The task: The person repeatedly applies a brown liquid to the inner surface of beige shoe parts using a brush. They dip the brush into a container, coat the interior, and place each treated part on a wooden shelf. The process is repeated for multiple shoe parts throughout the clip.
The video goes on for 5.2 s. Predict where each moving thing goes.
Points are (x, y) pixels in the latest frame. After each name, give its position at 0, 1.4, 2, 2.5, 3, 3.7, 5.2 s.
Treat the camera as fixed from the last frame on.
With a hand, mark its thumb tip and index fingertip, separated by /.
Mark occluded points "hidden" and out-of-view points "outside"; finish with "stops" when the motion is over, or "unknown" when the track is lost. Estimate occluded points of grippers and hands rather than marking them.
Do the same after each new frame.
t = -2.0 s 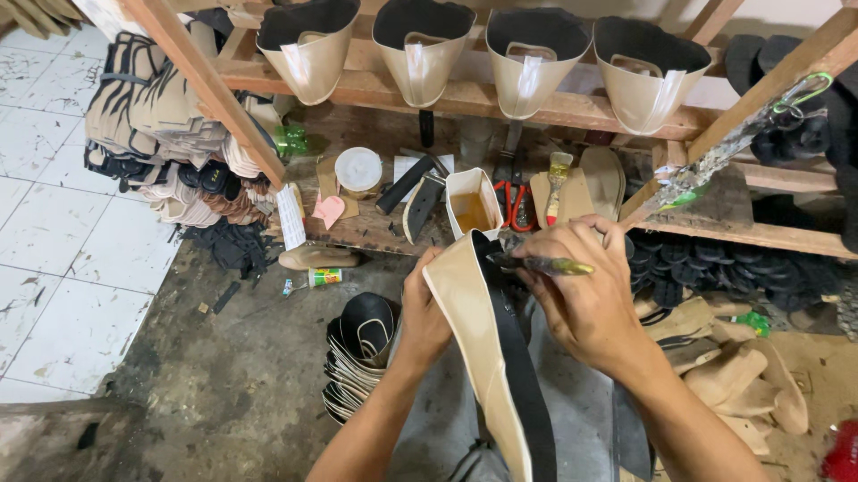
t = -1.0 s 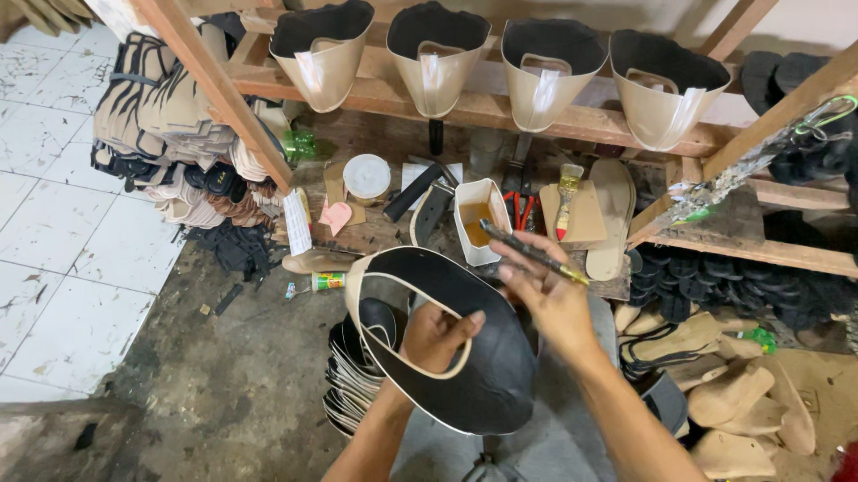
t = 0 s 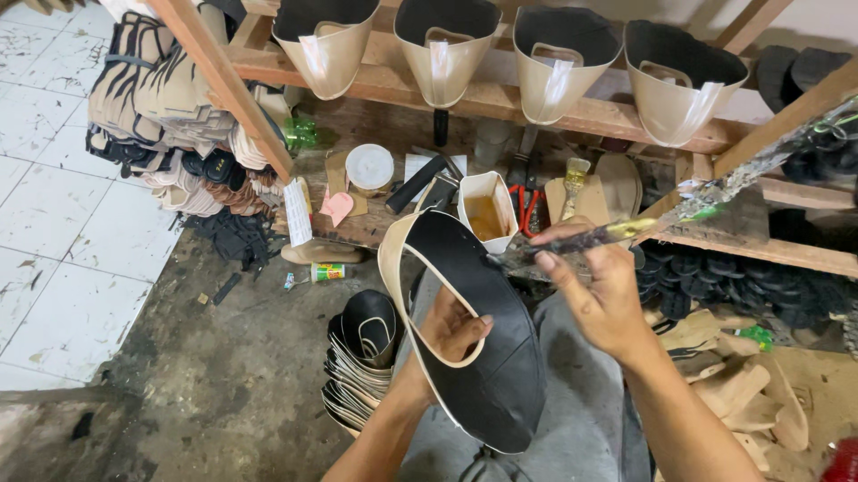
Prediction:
beige shoe upper with black lining: (472, 328) (427, 302) (423, 343) (419, 335) (436, 338) (448, 369) (460, 357)
glue brush with yellow-tipped handle: (579, 241) (617, 319) (488, 209) (606, 226) (633, 254) (647, 287) (638, 327)
left hand: (488, 319)/(484, 281) (445, 284)/(434, 261) (455, 333)/(452, 324) (454, 315)/(459, 325) (473, 326)/(476, 341) (476, 324)/(480, 341) (468, 313)/(475, 327)
right hand: (545, 254)/(544, 240) (576, 324)/(576, 306) (486, 224)/(491, 213) (574, 249)/(570, 234) (589, 283)/(581, 268) (614, 298)/(614, 281) (594, 335)/(595, 317)

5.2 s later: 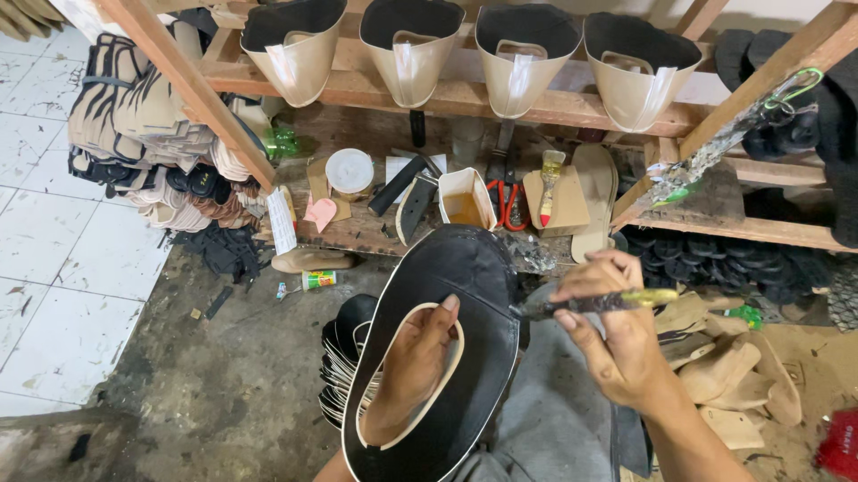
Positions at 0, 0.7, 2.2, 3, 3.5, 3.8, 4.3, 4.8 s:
beige shoe upper with black lining: (440, 348) (408, 353) (460, 336) (448, 332) (457, 331) (463, 325) (465, 305) (462, 280)
glue brush with yellow-tipped handle: (597, 303) (456, 197) (623, 291) (641, 295) (644, 301) (609, 308) (628, 323) (604, 367)
left hand: (445, 305)/(452, 318) (452, 335)/(452, 339) (491, 309)/(473, 343) (490, 305)/(499, 289) (502, 309)/(483, 330) (499, 301)/(476, 317) (498, 300)/(485, 296) (482, 271)/(461, 267)
right hand: (556, 314)/(556, 296) (463, 216)/(470, 207) (575, 299)/(577, 284) (597, 301)/(596, 284) (590, 301)/(593, 284) (575, 322)/(574, 304) (575, 315)/(581, 296) (567, 364)/(568, 348)

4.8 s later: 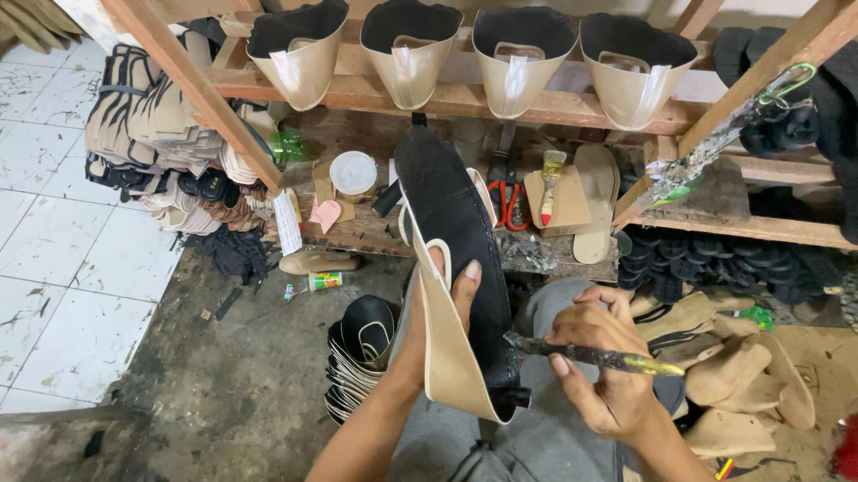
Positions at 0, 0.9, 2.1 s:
beige shoe upper with black lining: (456, 274) (461, 312) (411, 277)
glue brush with yellow-tipped handle: (593, 356) (643, 233) (596, 345)
left hand: (475, 265)/(455, 262) (507, 332)/(520, 282) (450, 256)/(418, 228)
right hand: (557, 355)/(557, 338) (589, 245)/(593, 232) (558, 371)/(610, 306)

